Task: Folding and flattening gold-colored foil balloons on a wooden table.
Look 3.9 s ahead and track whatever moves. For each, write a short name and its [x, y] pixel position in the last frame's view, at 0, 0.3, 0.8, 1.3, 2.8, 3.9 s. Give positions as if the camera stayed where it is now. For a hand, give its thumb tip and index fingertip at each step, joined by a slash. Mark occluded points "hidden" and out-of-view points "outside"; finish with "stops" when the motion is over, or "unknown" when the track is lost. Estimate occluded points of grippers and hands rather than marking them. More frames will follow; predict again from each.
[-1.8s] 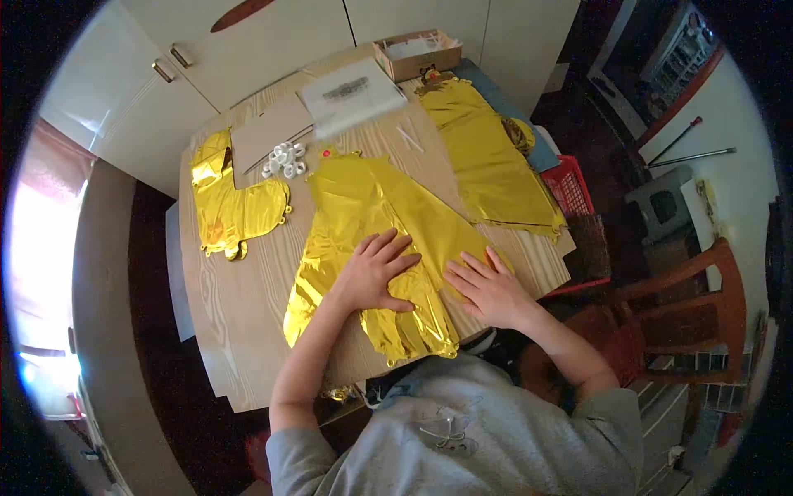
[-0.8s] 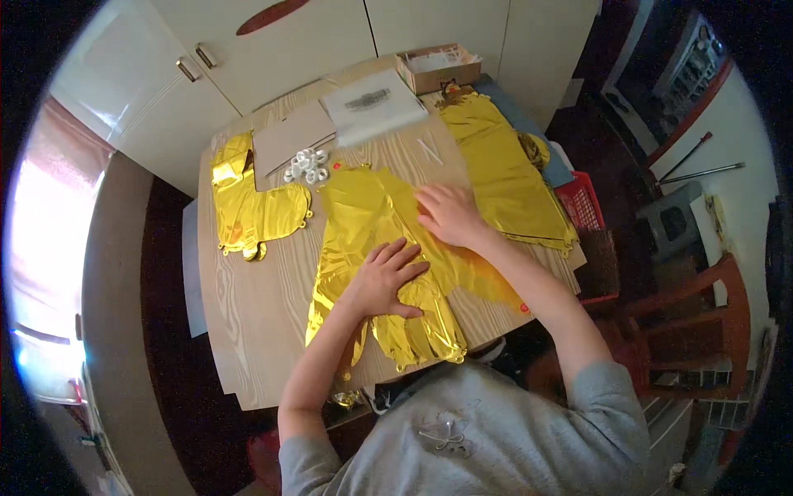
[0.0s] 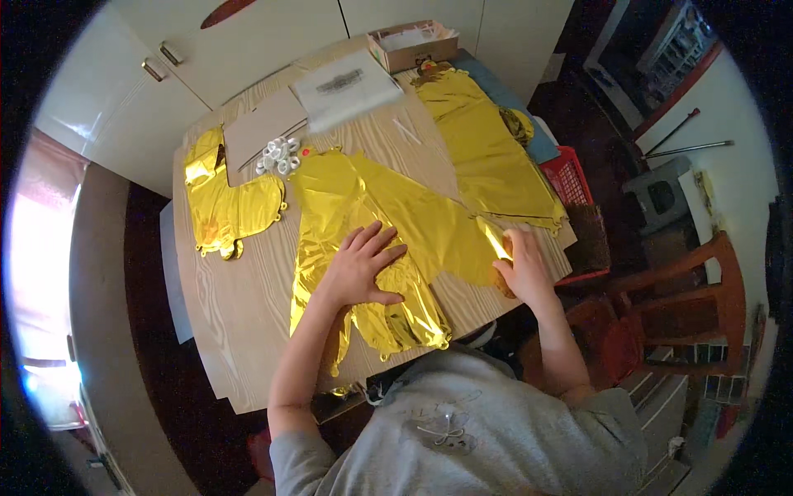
large gold foil balloon: [372, 236] [372, 239] [359, 245] stops
left hand: [400, 299]/[402, 246] [399, 298]/[401, 247] [383, 274]/[373, 251] [378, 240]/[367, 209] [380, 186]/[369, 186] [399, 224]/[399, 209]
right hand: [497, 262]/[507, 235] [479, 274]/[483, 242] [405, 315]/[394, 293] [393, 313]/[385, 299] [420, 275]/[408, 244] [420, 275]/[410, 248]

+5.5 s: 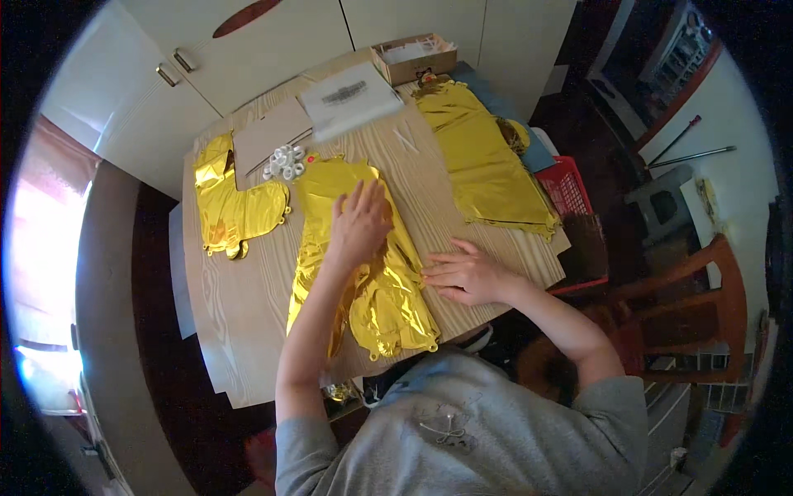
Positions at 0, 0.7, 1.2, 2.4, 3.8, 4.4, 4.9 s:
left hand: [389, 224]/[378, 190] [414, 259]/[395, 216] [415, 259]/[394, 218] [438, 314]/[420, 275] [377, 233]/[372, 212] [382, 240]/[372, 210] [382, 245]/[378, 212]
right hand: [441, 293]/[428, 282] [418, 248]/[406, 225] [398, 213]/[389, 194] [390, 220]/[383, 190] [389, 222]/[381, 192] unknown

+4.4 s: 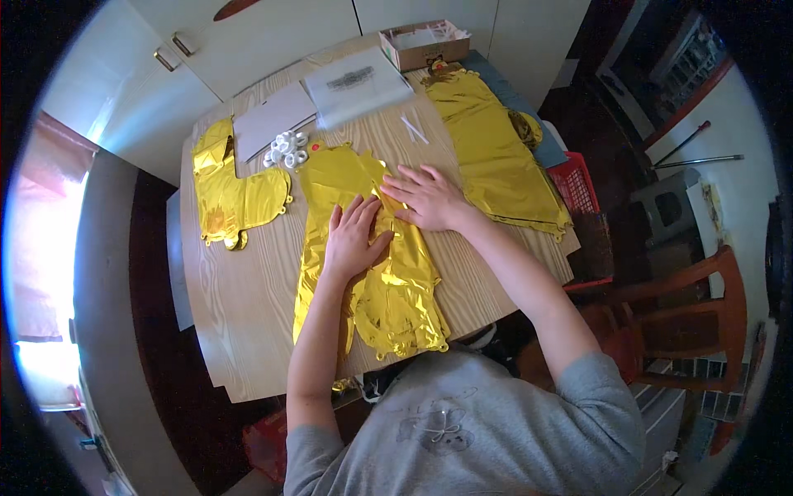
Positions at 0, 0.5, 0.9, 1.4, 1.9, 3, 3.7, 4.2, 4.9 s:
left hand: [387, 232]/[377, 201] [387, 238]/[384, 203] [387, 237]/[388, 208] [387, 238]/[388, 210] [388, 238]/[388, 209] [388, 237]/[388, 208] [419, 256]/[424, 242] [388, 198]/[389, 179] [378, 175]/[382, 163]

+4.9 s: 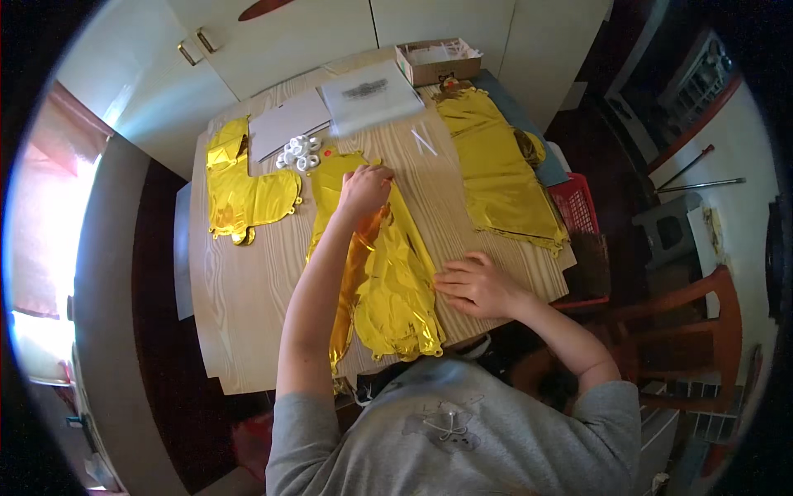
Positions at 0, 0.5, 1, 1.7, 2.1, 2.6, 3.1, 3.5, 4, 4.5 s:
left hand: [386, 184]/[391, 173] [334, 277]/[322, 242] [358, 280]/[343, 241] unknown
right hand: [450, 300]/[440, 288] [411, 246]/[409, 209] [407, 252]/[408, 209] [407, 257]/[411, 209] unknown

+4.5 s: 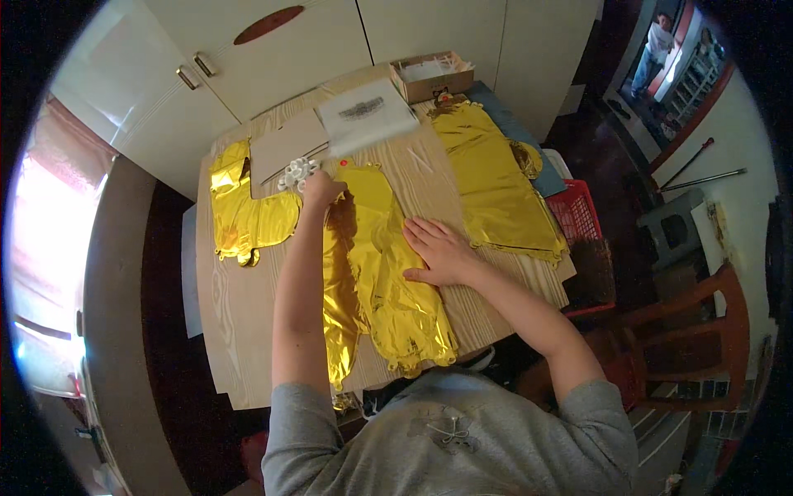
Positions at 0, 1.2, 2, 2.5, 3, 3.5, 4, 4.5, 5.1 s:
left hand: [340, 187]/[323, 181] [344, 191]/[335, 185] [362, 321]/[356, 278] [364, 317]/[367, 277] [364, 317]/[364, 278] [359, 319]/[351, 294] [434, 321]/[428, 293] [398, 352]/[384, 330] [328, 363]/[306, 357]

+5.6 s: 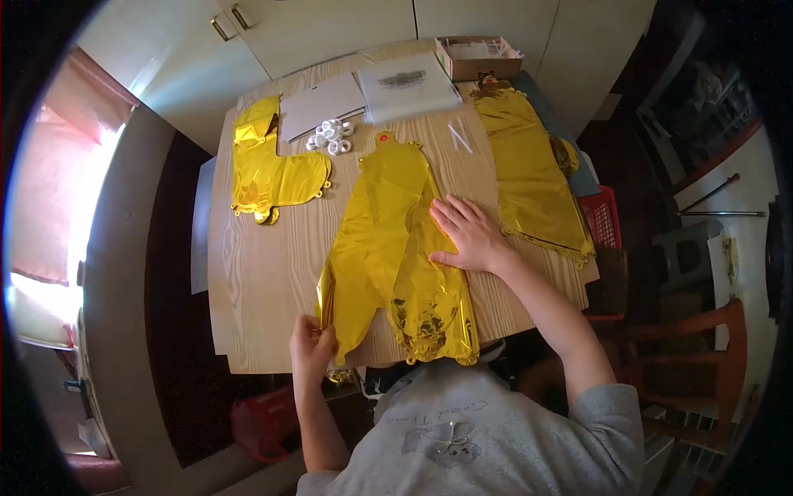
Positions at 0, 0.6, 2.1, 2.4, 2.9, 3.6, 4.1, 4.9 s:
large gold foil balloon: [396, 250] [409, 247] [413, 246] stops
left hand: [331, 330]/[318, 319] [447, 308]/[445, 290] [384, 233]/[369, 195] [383, 233]/[371, 194] [384, 233]/[368, 193] [380, 212]/[358, 175] [386, 257]/[382, 220] [386, 244]/[362, 196]

